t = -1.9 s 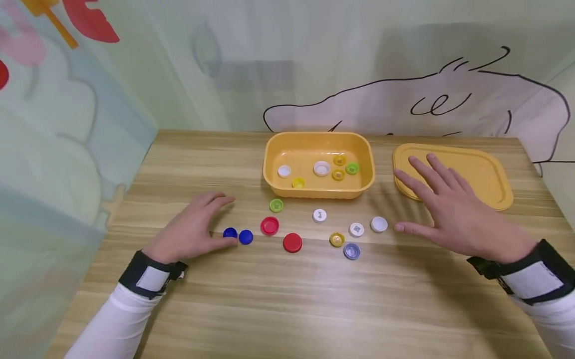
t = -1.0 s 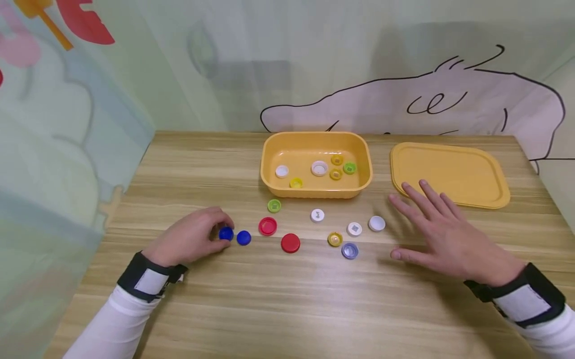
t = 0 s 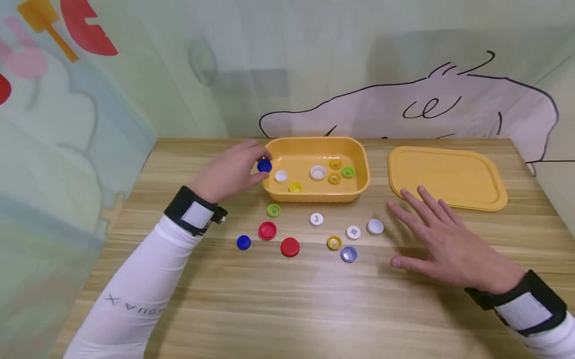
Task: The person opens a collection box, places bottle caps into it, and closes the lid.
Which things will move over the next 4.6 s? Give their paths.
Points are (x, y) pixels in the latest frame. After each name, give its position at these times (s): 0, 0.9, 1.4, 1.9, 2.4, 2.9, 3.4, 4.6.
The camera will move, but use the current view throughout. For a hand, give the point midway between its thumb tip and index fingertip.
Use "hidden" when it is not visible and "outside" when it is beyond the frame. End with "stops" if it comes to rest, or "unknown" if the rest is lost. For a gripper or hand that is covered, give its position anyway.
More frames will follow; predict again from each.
dark blue bottle cap: (264, 166) (301, 178) stops
dark blue bottle cap: (243, 242) (243, 242) (243, 242) (243, 242) (243, 242) (244, 242) (245, 199) (294, 171)
left hand: (277, 170) (307, 164) (287, 157) (260, 195) (257, 238) (256, 244) (259, 204) (302, 164)

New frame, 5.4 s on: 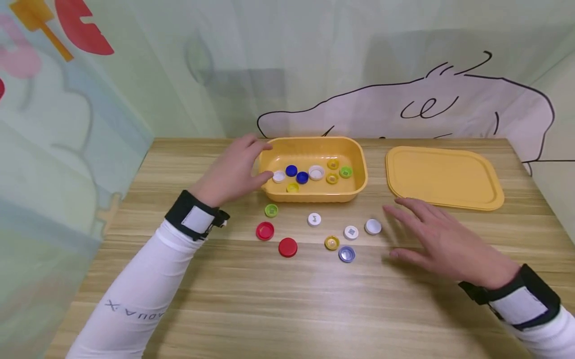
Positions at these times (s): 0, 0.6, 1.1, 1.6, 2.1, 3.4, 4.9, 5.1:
plain white bottle cap: (373, 226) (373, 226) (373, 226) (372, 216) (333, 176) (321, 186) stops
white bottle cap with square print: (351, 232) (351, 232) (351, 232) (351, 232) (351, 232) (351, 232) (354, 183) (350, 176)
left hand: (279, 163) (248, 195) (248, 206) unknown
right hand: (392, 230) (376, 227) (371, 231) (372, 220) (332, 184) (350, 220) (356, 193) (352, 185)

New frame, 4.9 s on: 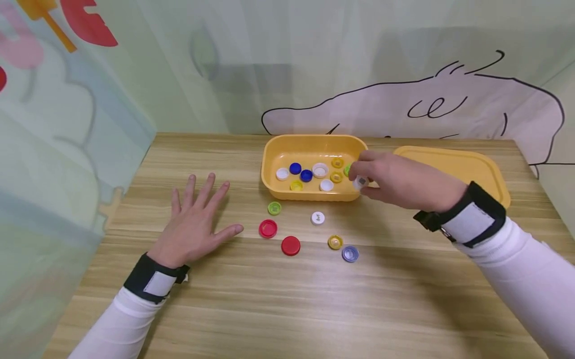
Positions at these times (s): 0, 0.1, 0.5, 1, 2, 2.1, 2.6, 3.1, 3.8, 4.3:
white bottle cap with square print: (360, 182) (356, 175) (349, 173) (346, 184) (346, 184) (346, 184) (346, 184) (346, 184) hidden hidden
light blue bottle cap: (349, 253) (349, 253) (349, 253) (349, 253) (349, 253) (349, 253) (350, 255) (347, 242) (317, 176) (310, 187)
right hand: (361, 193) (357, 185) (351, 178) (352, 183) (353, 245) (353, 252) (351, 260) (346, 248) (319, 184) (317, 187)

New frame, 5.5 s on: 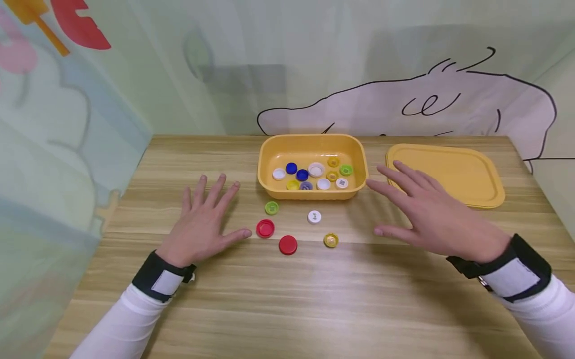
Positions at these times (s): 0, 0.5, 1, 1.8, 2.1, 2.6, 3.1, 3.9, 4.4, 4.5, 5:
red bottle cap: (265, 228) (265, 228) (265, 229) (268, 179) (275, 174) (275, 182) stops
golden yellow bottle cap: (331, 240) (331, 240) (331, 240) (331, 240) (331, 240) (331, 240) (331, 240) (331, 240) (330, 241) (329, 241) (329, 201)
left hand: (251, 207) (267, 220) (278, 231) (280, 182) (286, 176) (287, 173) (277, 172) (251, 196) (248, 200) stops

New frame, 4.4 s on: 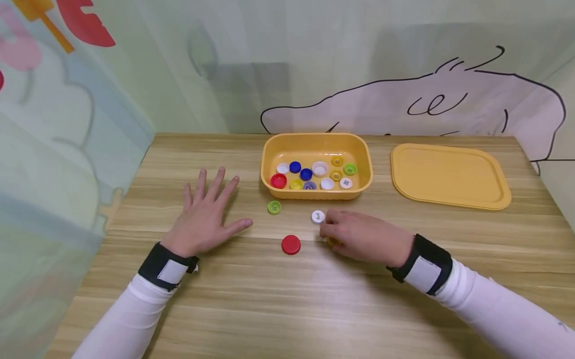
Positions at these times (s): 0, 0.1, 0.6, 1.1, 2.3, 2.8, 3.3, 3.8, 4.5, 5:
golden yellow bottle cap: (333, 241) (333, 241) (333, 201) (329, 148) hidden (326, 159) (326, 159) (326, 159) hidden hidden
red bottle cap: (291, 244) (291, 244) (291, 244) (291, 244) (291, 244) (291, 244) (288, 249) (288, 222) (307, 152) (306, 160)
right hand: (332, 243) (332, 243) (333, 210) (329, 159) (317, 171) (292, 239) (288, 251) (291, 226) (309, 159) (308, 160)

